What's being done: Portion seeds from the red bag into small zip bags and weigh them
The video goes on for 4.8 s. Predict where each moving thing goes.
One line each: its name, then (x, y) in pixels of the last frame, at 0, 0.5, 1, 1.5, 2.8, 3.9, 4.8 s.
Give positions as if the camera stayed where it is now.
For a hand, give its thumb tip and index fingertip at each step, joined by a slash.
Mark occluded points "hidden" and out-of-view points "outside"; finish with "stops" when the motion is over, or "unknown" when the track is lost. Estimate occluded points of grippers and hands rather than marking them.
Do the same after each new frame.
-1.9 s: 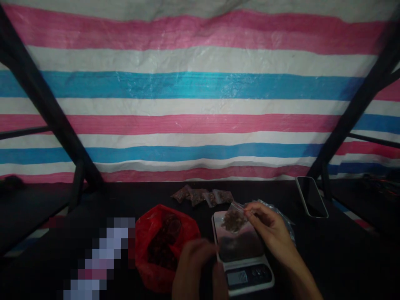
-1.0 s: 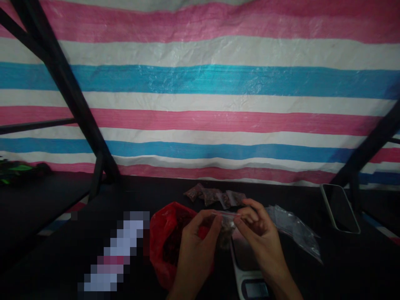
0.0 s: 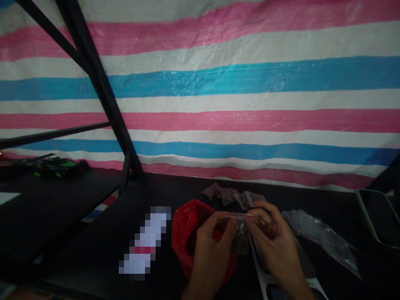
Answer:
small zip bag filled with seeds: (241, 232) (236, 231) (239, 231) (240, 231) (234, 230) (205, 194) (205, 194)
small clear zip bag: hidden hidden hidden hidden hidden (313, 231) (255, 244)
left hand: (234, 219)/(236, 220) (232, 215)/(232, 218) (234, 215)/(233, 217) (235, 216)/(234, 217) (220, 214)/(221, 207) (150, 199)/(158, 198) (262, 256)/(263, 223)
right hand: (246, 216)/(251, 206) (239, 216)/(246, 199) (247, 212)/(252, 200) (243, 215)/(249, 201) (238, 211)/(246, 202) (324, 246)/(321, 238) (241, 229)/(248, 241)

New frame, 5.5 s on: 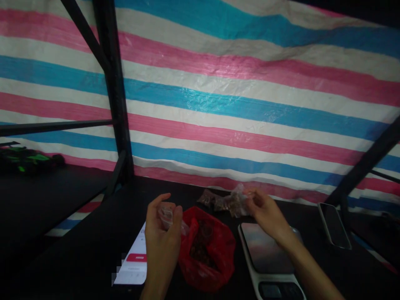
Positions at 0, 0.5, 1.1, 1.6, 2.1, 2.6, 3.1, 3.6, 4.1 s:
small zip bag filled with seeds: (236, 202) (262, 245) (262, 243) (261, 243) (240, 198) (216, 202) stops
small clear zip bag: (171, 218) (176, 219) (192, 215) (187, 215) (193, 221) (206, 230) (219, 245) (213, 244) (171, 236)
left hand: (180, 203)/(168, 195) (188, 210)/(172, 196) (205, 204)/(198, 196) (202, 204)/(192, 198) (207, 213)/(197, 206) (216, 231)/(214, 222) (236, 255)/(230, 239) (232, 246)/(229, 243) (189, 226)/(188, 239)
right hand: (241, 198)/(237, 196) (281, 224)/(273, 221) (267, 225)/(262, 226) (266, 226)/(262, 228) (240, 188)/(241, 195) (215, 227)/(206, 231) (234, 240)/(224, 249) (231, 254)/(219, 247) (211, 244)/(203, 241)

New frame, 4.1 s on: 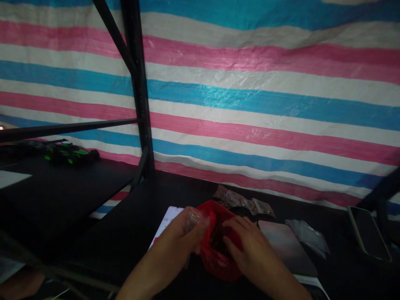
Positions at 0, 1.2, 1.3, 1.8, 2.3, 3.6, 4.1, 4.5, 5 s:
small clear zip bag: (195, 224) (209, 237) (205, 237) (210, 242) (217, 225) (220, 224) (215, 228) (218, 224) (228, 230)
red plastic bag of seeds: (219, 239) (224, 243) (223, 245) (230, 242) (233, 242) (231, 231) (230, 241) (231, 240) (235, 239)
left hand: (212, 217)/(210, 229) (219, 237)/(216, 237) (217, 238)/(216, 234) (219, 242)/(220, 240) (220, 229)/(217, 223) (220, 216)/(220, 212) (221, 234)/(215, 220) (228, 235)/(221, 215) (235, 242)/(230, 212)
right hand: (230, 237)/(221, 234) (225, 233)/(222, 234) (233, 247)/(229, 244) (239, 232)/(232, 225) (234, 222)/(229, 216) (247, 235)/(240, 224) (248, 240)/(239, 226) (249, 244)/(236, 226) (250, 249)/(237, 235)

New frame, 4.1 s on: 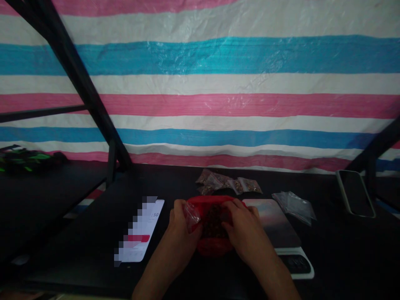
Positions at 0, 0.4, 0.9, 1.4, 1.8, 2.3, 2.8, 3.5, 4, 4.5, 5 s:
small clear zip bag: (191, 216) (192, 213) (202, 217) (194, 210) (191, 209) (185, 208) (182, 207) (182, 206) (185, 207) (166, 206) (193, 215)
red plastic bag of seeds: (213, 224) (215, 222) (218, 222) (215, 223) (213, 219) (210, 217) (207, 216) (206, 215) (208, 221) (203, 218) (200, 219)
left hand: (197, 221)/(191, 208) (202, 222)/(195, 202) (210, 228)/(206, 197) (207, 220)/(197, 193) (204, 216)/(195, 190) (204, 214)/(190, 190) (203, 213)/(188, 190) (199, 211)/(185, 189) (200, 213)/(190, 189) (184, 200)/(168, 186) (205, 209)/(201, 207)
right hand: (229, 222)/(220, 209) (229, 226)/(217, 209) (230, 230)/(218, 218) (221, 231)/(213, 217) (215, 225)/(212, 211) (213, 219)/(209, 208) (211, 218)/(208, 204) (214, 225)/(206, 206) (213, 224)/(205, 214) (220, 212)/(214, 206) (218, 211)/(213, 204)

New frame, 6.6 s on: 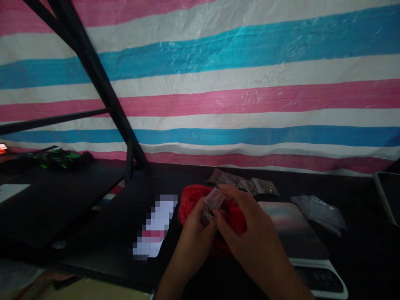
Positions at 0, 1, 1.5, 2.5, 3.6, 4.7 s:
small clear zip bag: (208, 214) (186, 210) (203, 247) (199, 217) (211, 209) (190, 214)
small clear plastic scoop cup: (215, 199) (217, 223) (217, 222) (217, 221) (219, 199) (218, 216)
left hand: (225, 212)/(221, 201) (189, 191)/(187, 183) (218, 217)/(221, 231) (213, 206)/(211, 209) (217, 205)/(215, 200) (203, 208)/(199, 211)
right hand: (222, 209)/(216, 188) (224, 224)/(213, 208) (226, 223)/(212, 216) (224, 218)/(214, 215) (221, 206)/(215, 195) (221, 217)/(212, 210)

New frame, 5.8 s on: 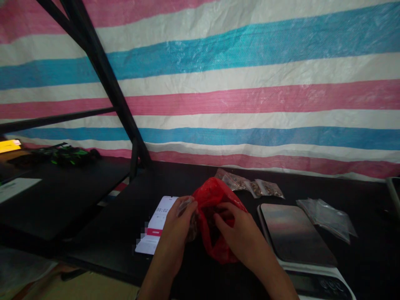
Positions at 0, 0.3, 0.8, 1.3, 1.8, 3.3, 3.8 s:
small clear zip bag: (189, 218) (195, 209) (198, 208) (207, 219) (218, 222) (199, 226) (196, 239)
red plastic bag of seeds: (219, 218) (219, 216) (219, 216) (219, 216) (219, 216) (215, 226) (223, 231)
small clear plastic scoop cup: (214, 217) (219, 206) (223, 204) hidden hidden hidden (230, 218)
left hand: (198, 201)/(195, 202) (205, 202)/(200, 201) (204, 190)/(200, 187) (211, 195)/(215, 194) (223, 201)/(223, 199) (215, 227)/(211, 228) (210, 235)/(207, 237)
right hand: (217, 213)/(212, 209) (223, 199)/(220, 197) (227, 200)/(225, 196) (213, 216)/(206, 206) (216, 243)/(203, 218) (223, 224)/(216, 221) (232, 227)/(226, 223)

